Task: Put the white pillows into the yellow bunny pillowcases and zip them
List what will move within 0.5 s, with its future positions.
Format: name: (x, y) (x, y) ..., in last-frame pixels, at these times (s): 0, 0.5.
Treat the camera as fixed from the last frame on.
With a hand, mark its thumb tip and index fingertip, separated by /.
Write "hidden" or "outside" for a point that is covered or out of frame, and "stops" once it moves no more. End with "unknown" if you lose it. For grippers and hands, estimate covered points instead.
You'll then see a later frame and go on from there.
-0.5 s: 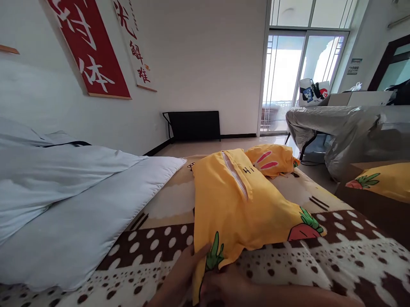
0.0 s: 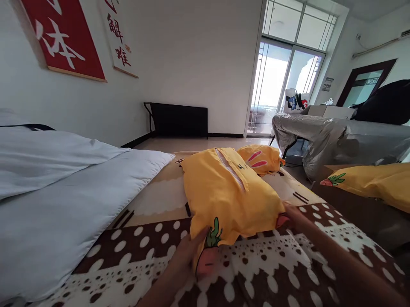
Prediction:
yellow pillowcase with white pillow inside: (227, 196) (217, 210)
left hand: (214, 225)/(217, 224) (170, 237)/(174, 245)
right hand: (272, 197)/(271, 205) (280, 208)/(277, 214)

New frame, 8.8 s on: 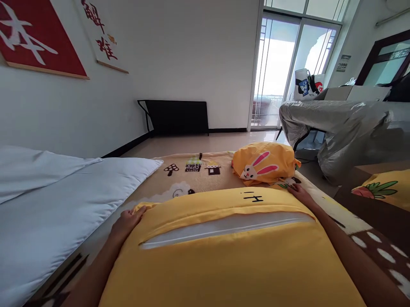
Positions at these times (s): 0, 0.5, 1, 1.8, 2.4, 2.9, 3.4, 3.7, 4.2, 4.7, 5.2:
yellow pillowcase with white pillow inside: (227, 254) (222, 253) (225, 272) (225, 276) (226, 289) (223, 279) (225, 276) (224, 275) (217, 273) (215, 278) outside
left hand: (150, 204)/(141, 216) (131, 206)/(126, 212) (140, 204)/(144, 195) (175, 226)/(182, 224) (153, 243)/(154, 263) (169, 292)/(154, 299) (164, 272)/(161, 274) (172, 265)/(163, 267) (131, 259)/(136, 252) (128, 265)/(122, 274) (108, 263)/(102, 277)
right hand: (288, 187)/(289, 186) (294, 186)/(293, 189) (295, 186)/(293, 187) (276, 209)/(270, 209) (292, 222)/(292, 233) (284, 253)/(276, 244) (280, 244)/(275, 242) (280, 243)/(267, 237) (280, 239)/(269, 232) (264, 227)/(264, 225) (180, 281)/(182, 275)

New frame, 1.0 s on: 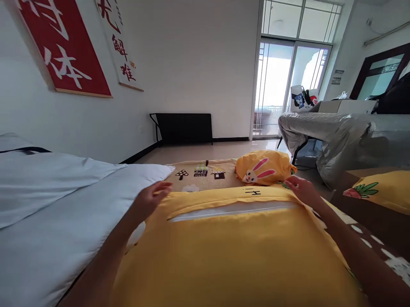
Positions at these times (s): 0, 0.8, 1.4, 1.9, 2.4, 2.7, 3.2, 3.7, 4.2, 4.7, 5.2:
yellow pillowcase with white pillow inside: (231, 246) (231, 248) (232, 249) (230, 249) (231, 247) (231, 247) (225, 247) (224, 250) (210, 265) (212, 271) (213, 270)
left hand: (171, 193)/(171, 189) (196, 208)/(200, 208) (187, 212)/(188, 224) (196, 245)/(187, 247) (191, 234)/(190, 235) (196, 232)/(190, 232) (169, 228)/(169, 226) (167, 230)/(162, 239) (154, 230)/(150, 239) (156, 231)/(146, 242) (139, 238)/(150, 230)
right hand: (285, 184)/(285, 186) (269, 200)/(265, 200) (277, 204)/(277, 211) (273, 227)/(267, 222) (271, 222)/(267, 221) (271, 222)/(262, 219) (272, 221)/(263, 217) (259, 213)/(260, 213) (203, 236)/(204, 235) (163, 235)/(169, 235) (162, 233)/(169, 229)

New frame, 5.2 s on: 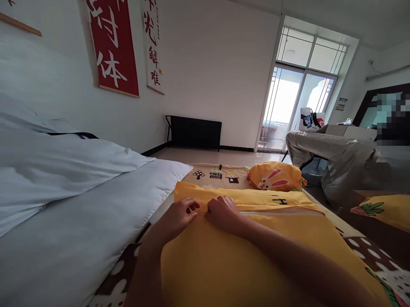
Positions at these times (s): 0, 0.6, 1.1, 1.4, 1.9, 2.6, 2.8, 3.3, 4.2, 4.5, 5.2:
yellow pillowcase with white pillow inside: (250, 249) (251, 248) (248, 249) (248, 247) (251, 248) (250, 247) (246, 243) (257, 235) (271, 226) (270, 231) (261, 186)
left hand: (199, 211)/(202, 208) (205, 211)/(204, 215) (205, 211)/(200, 217) (215, 215)/(221, 211) (221, 200)/(219, 209) (221, 199)/(219, 209) (230, 200)/(218, 211) (228, 199)/(217, 211) (269, 211)/(272, 209) (260, 203)/(258, 208) (266, 185)/(269, 195)
right hand: (209, 213)/(210, 212) (212, 209)/(211, 211) (231, 209)/(231, 214) (231, 213)/(232, 216) (226, 209)/(224, 210) (245, 208)/(246, 213) (251, 210)/(251, 213) (269, 211)/(269, 215) (283, 210)/(282, 214) (279, 209)/(277, 213) (291, 194)/(288, 193)

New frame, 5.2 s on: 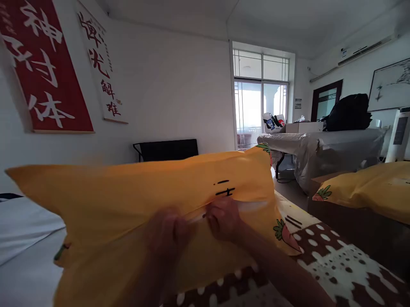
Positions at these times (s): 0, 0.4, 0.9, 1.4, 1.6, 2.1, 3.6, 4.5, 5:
yellow pillowcase with white pillow inside: (173, 222) (183, 239) (183, 241) (183, 238) (185, 238) (191, 237) (181, 237) stops
left hand: (181, 219)/(182, 229) (194, 230)/(188, 243) (195, 236)/(185, 254) (192, 243)/(181, 262) (194, 246)/(182, 266) (194, 241)/(194, 248) (211, 227)/(209, 241) (213, 230)/(211, 244) (212, 221)/(208, 234)
right hand: (213, 218)/(209, 219) (219, 231)/(215, 235) (233, 221)/(227, 218) (258, 214)/(257, 210) (257, 210)/(255, 211) (263, 207)/(265, 212) (250, 212)/(253, 214) (219, 245)/(221, 251) (234, 224)/(235, 228)

